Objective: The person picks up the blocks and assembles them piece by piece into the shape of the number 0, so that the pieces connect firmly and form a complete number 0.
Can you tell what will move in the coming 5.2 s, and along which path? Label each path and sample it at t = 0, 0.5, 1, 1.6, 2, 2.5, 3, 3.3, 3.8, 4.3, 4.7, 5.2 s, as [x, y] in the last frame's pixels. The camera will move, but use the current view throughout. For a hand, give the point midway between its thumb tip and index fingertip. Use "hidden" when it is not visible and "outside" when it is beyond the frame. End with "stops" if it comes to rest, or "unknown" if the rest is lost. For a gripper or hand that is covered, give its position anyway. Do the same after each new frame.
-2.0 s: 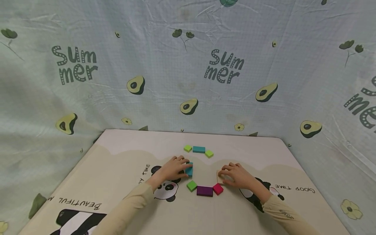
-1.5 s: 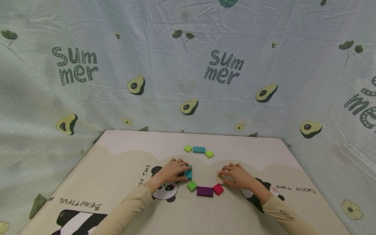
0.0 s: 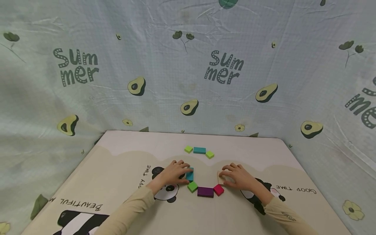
lime green square block: [210, 155] [210, 155] [210, 155] [210, 155] [210, 155] [210, 155] [210, 154] [210, 154] [211, 157] [214, 160] [216, 163] [217, 166]
right hand: [219, 180] [219, 180] [219, 180] [218, 177] [216, 168] [212, 159] [209, 155] [208, 156] [209, 158] [210, 161] [213, 164] [214, 166]

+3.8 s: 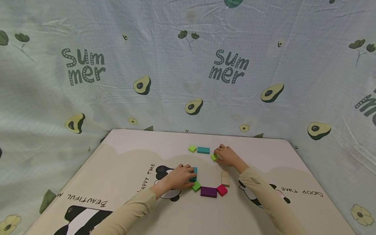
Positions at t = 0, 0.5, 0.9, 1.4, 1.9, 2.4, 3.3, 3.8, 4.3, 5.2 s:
lime green square block: [215, 157] [217, 160] [220, 163] [221, 166] stops
right hand: [213, 158] [214, 160] [217, 163] [218, 166] [218, 168] [218, 168] [219, 168] [219, 170] stops

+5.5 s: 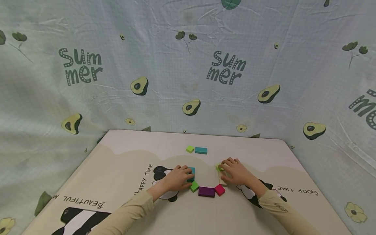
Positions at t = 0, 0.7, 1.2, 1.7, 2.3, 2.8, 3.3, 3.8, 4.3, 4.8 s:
lime green square block: [190, 149] [190, 149] [190, 149] [190, 149] [191, 149] [191, 149] [190, 154] [189, 160] stops
left hand: [191, 181] [191, 180] [191, 172] [185, 158] [190, 149] [190, 153] [188, 156] [186, 158] stops

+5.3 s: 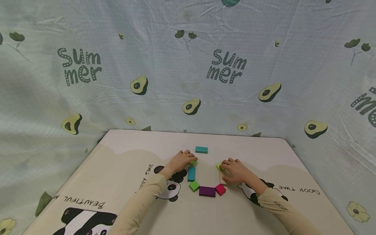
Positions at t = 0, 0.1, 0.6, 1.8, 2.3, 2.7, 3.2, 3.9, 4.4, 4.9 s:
left hand: [191, 161] [192, 161] [193, 162] [191, 161] [191, 167] stops
right hand: [219, 173] [219, 173] [218, 173] [218, 173] [218, 173] [218, 173] [218, 173] [214, 166] [210, 157] [203, 151]

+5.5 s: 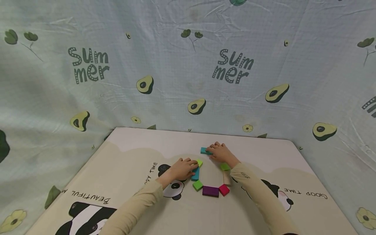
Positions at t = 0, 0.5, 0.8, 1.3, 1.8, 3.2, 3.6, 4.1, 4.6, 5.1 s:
teal rectangular block: [207, 151] [210, 154] [211, 155] [213, 159] [212, 161] stops
right hand: [205, 153] [207, 157] [208, 158] [209, 159] [209, 162] [208, 162] [208, 163] [208, 163] [208, 163] [217, 162]

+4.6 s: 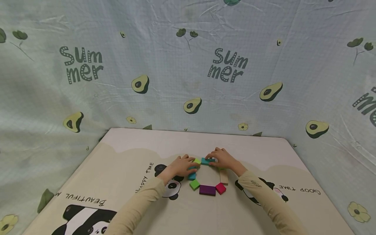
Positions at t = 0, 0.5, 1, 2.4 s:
right hand: [205, 162] [213, 161] [216, 165] unknown

